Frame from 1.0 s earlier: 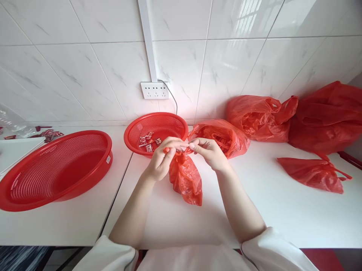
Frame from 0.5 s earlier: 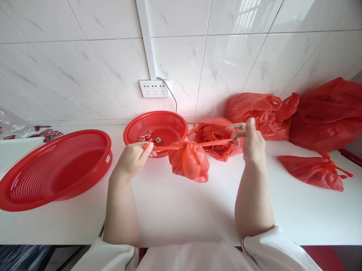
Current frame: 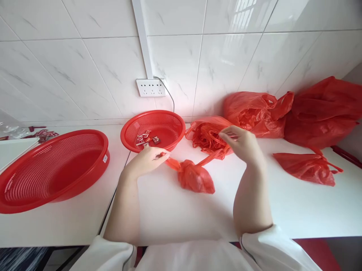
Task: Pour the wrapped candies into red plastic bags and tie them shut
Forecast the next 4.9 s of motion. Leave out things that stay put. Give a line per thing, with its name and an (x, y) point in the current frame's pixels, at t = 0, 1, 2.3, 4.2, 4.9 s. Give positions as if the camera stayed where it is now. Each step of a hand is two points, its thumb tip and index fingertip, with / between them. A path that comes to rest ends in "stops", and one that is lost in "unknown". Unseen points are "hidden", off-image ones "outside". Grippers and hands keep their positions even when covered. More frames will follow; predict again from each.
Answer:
red plastic bag: hidden hidden (192, 133) (181, 173) (180, 180)
left hand: (169, 155)/(170, 159) (174, 157)/(177, 155) (191, 151)/(190, 137) (175, 174)/(174, 174) (170, 174)/(168, 179)
right hand: (220, 134)/(221, 137) (232, 154)/(228, 152) (195, 164)/(195, 163) (209, 177)/(207, 180) (201, 179)/(200, 181)

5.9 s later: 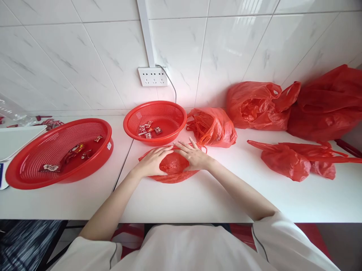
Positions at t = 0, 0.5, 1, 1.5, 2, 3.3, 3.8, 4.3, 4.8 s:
red plastic colander: (155, 122) (155, 122) (152, 118) (164, 109) hidden (148, 107) (163, 107) (159, 107) (163, 109)
white and red wrapped candy: hidden hidden hidden hidden hidden (164, 135) (168, 137) (173, 139) (178, 162)
left hand: (169, 174)/(176, 152) (158, 149)/(161, 148) (152, 142)/(153, 141) (162, 147)/(163, 142) unknown
right hand: (182, 170)/(174, 150) (183, 167)/(182, 146) (183, 156)/(179, 150) (177, 132)/(174, 127) (169, 150)/(165, 138) (170, 154)/(168, 155) (169, 153)/(168, 137) (174, 141)/(171, 140) (177, 148)/(174, 148)

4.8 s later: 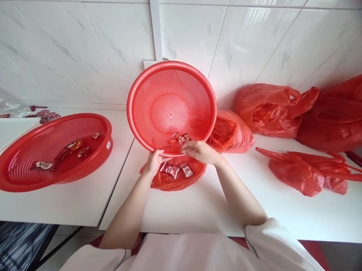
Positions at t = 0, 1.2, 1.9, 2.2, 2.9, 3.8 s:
red plastic colander: (171, 109) (167, 110) (182, 110) (172, 108) (166, 108) (176, 114)
red wrapped candy: (176, 139) (176, 139) (177, 150) (179, 143) (177, 161) (177, 161)
dark red wrapped candy: (186, 138) (186, 138) (186, 138) (186, 138) (183, 136) (195, 149)
right hand: (185, 153)/(181, 153) (179, 150)/(179, 150) (178, 148)/(178, 150) (183, 143)/(181, 142) (183, 144)/(181, 141) (198, 150)/(189, 147)

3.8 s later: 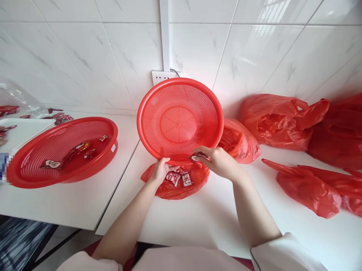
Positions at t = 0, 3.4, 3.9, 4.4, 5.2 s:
red plastic bag: (180, 181) (180, 181) (180, 181) (181, 179) (223, 211)
red plastic colander: (180, 121) (70, 156) (64, 151) stops
red plastic colander with white sticker: (62, 151) hidden (163, 127) stops
right hand: (200, 158)/(191, 154) (100, 172)/(108, 154) (168, 171)/(163, 165) (215, 159)/(213, 150) (203, 146)/(195, 140)

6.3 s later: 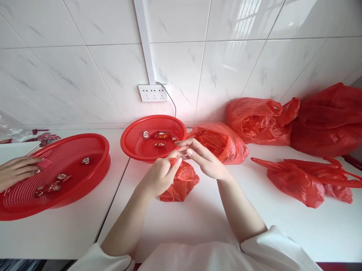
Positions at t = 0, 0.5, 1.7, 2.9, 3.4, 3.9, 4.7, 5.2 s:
red plastic bag: (180, 181) (181, 177) (191, 165) (296, 217) (361, 183) (347, 193) stops
red plastic bag: hidden hidden hidden hidden hidden hidden (219, 140) (187, 151)
left hand: (180, 159)/(187, 158) (173, 154)/(180, 139) (154, 150)/(158, 153) (172, 159)/(172, 152) (172, 161)/(172, 157) (175, 167)/(176, 164) (188, 163)/(186, 148) (170, 149)/(173, 149)
right hand: (189, 151)/(182, 148) (186, 151)/(187, 152) (220, 133)/(220, 140) (300, 193)/(287, 185) (353, 163)/(348, 157) (211, 145)/(209, 141) (226, 134)/(219, 139) (203, 156)/(199, 142)

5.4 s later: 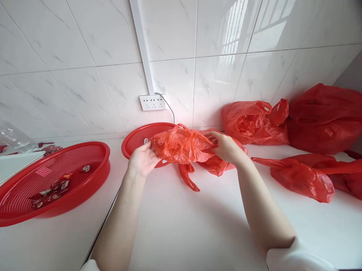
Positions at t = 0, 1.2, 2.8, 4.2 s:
red plastic bag: (182, 147) (176, 175) (175, 185) (176, 189)
left hand: (155, 142)/(160, 138) (165, 169)/(166, 153) (167, 190)/(164, 180) (160, 169)/(167, 166)
right hand: (207, 149)/(202, 137) (196, 168)/(193, 165) (200, 182)/(191, 180) (178, 175)/(169, 171)

